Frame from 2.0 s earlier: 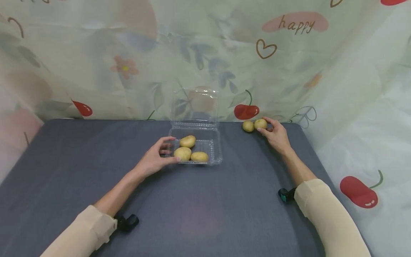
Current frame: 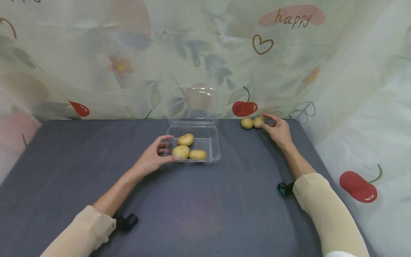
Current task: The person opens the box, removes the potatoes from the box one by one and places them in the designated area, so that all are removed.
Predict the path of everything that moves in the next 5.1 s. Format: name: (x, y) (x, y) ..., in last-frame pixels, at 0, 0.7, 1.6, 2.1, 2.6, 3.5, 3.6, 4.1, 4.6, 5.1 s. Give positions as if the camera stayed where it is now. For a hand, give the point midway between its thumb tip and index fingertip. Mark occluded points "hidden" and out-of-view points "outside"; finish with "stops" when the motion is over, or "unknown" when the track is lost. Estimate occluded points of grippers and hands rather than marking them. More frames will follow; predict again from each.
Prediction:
right hand: (260, 120) (256, 122) (244, 130) (235, 134) (223, 138) (208, 146) (207, 146) (200, 151) stops

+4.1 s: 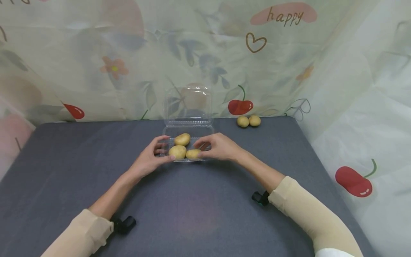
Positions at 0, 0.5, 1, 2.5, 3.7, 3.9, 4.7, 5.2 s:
oval potato: (193, 154) (194, 154) (194, 153) (207, 138) (226, 137) (229, 138) (245, 134) (249, 133)
right hand: (196, 151) (194, 153) (194, 152) (207, 135) (223, 134) (226, 135) (241, 133) (246, 131)

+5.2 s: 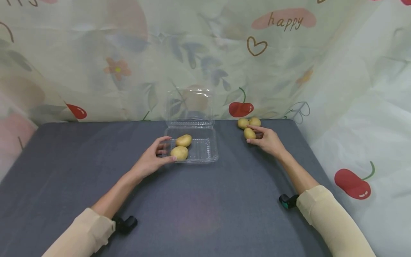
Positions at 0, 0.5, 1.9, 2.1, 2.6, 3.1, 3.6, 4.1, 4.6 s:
right hand: (246, 133) (247, 133) (249, 125) (248, 124) (242, 124) (230, 126) (218, 128) (206, 132) (195, 134)

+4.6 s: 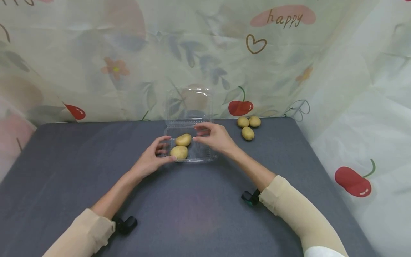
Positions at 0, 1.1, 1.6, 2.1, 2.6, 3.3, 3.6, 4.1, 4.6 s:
oblong tapered potato: (184, 140) (183, 140) (182, 139) (181, 140) (183, 138) (188, 132) (190, 132) (196, 130) (204, 130)
right hand: (195, 133) (184, 137) (182, 138) (181, 137) (182, 136) (186, 132) (188, 132) (193, 130) (200, 129)

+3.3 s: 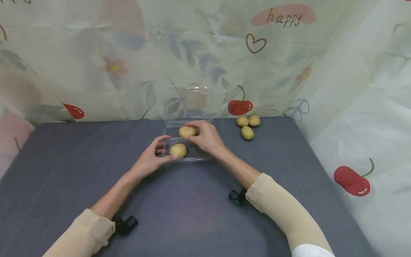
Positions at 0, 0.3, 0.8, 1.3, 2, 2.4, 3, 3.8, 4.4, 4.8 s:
oblong tapered potato: (187, 132) (189, 132) (196, 130) (204, 130) (217, 127) (225, 128) (237, 126) (248, 126) (257, 126) (260, 128)
right hand: (186, 132) (187, 132) (192, 129) (199, 129) (211, 126) (219, 126) (231, 125) (242, 124) (250, 123) (254, 125)

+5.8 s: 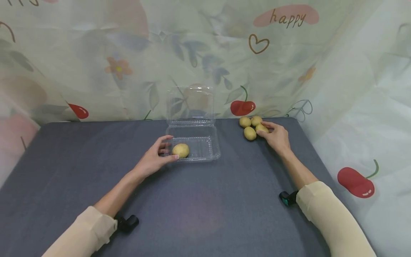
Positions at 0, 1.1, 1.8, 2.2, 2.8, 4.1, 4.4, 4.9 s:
right hand: (257, 127) (259, 126) (255, 121) (248, 121) (233, 126) (208, 134) (200, 136) (191, 140)

